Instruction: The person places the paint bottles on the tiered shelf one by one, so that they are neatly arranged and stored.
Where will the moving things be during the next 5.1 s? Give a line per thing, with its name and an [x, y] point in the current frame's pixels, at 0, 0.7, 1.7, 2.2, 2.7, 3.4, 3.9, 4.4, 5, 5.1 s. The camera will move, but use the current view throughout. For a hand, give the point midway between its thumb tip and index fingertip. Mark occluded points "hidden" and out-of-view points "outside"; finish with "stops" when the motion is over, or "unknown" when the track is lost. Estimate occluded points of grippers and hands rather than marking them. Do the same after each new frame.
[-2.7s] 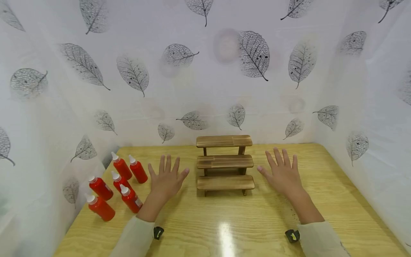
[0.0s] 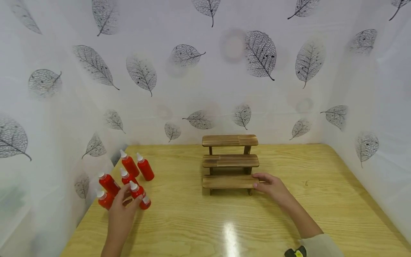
red paint bottle with white nozzle: [141, 196] [155, 185] [199, 142] [227, 130] [239, 128] stops
left hand: [136, 189] [152, 176] [197, 133] [227, 119] [241, 116] [232, 120] [197, 152] [155, 173] [104, 194] [97, 197]

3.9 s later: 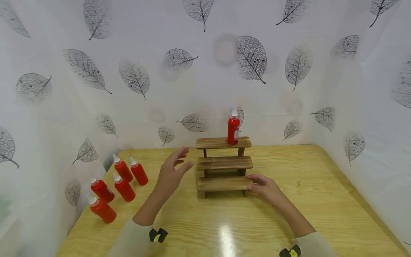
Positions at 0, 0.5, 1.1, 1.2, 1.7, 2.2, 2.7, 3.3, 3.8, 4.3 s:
red paint bottle with white nozzle: [103, 210] [103, 210] [103, 210] [103, 210] [102, 210] [102, 210] [113, 199] [168, 176] [198, 151] [211, 134]
left hand: [191, 155] [149, 176] [96, 200] [89, 203] [93, 203] [94, 202] [107, 191] [166, 168] [197, 144] [210, 126]

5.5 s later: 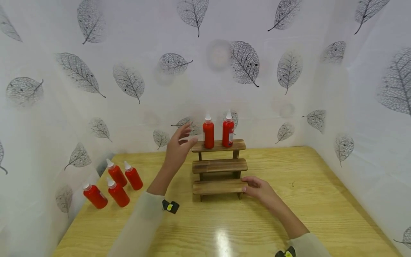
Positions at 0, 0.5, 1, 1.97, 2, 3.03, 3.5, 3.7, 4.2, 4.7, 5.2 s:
red paint bottle with white nozzle: [118, 194] [118, 194] [118, 194] [118, 194] [118, 194] [139, 182] [162, 174] [173, 171] [192, 164] [208, 155] [224, 154]
left hand: [193, 131] [158, 159] [117, 181] [111, 185] [111, 185] [131, 173] [158, 165] [170, 161] [190, 154] [208, 146] [226, 145]

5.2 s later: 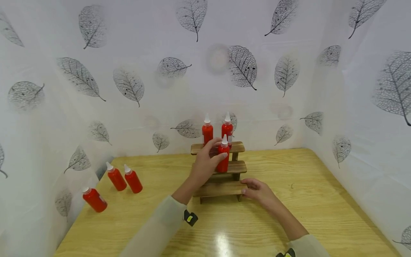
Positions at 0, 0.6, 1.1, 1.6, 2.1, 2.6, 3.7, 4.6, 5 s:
red paint bottle with white nozzle: [133, 181] [133, 181] [133, 181] [133, 181] [133, 181] [133, 181] [134, 180] [139, 178] [149, 174]
left hand: [225, 146] [230, 147] [229, 147] [211, 150] [174, 167] [139, 179] [127, 173] [132, 171] [144, 165]

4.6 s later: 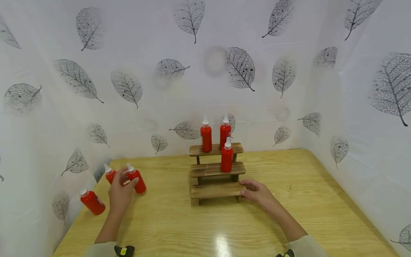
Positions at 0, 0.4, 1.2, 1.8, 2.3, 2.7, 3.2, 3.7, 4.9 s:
red paint bottle with white nozzle: [137, 180] [147, 175] [180, 166] [201, 161] [208, 159] stops
left hand: [130, 172] [142, 167] [178, 157] [201, 152] [208, 150] [207, 150] [204, 151] [171, 159] [79, 196]

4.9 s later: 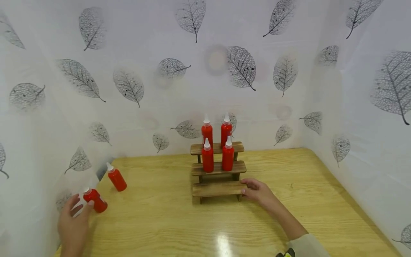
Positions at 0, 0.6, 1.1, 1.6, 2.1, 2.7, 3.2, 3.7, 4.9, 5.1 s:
red paint bottle with white nozzle: [95, 200] [95, 199] [96, 198] [99, 197] [112, 190] [146, 178] [179, 176] [204, 179] [228, 177] [230, 178]
left hand: [82, 194] [86, 192] [87, 192] [90, 191] [105, 182] [143, 171] [178, 170] [204, 172] [229, 172] [230, 172]

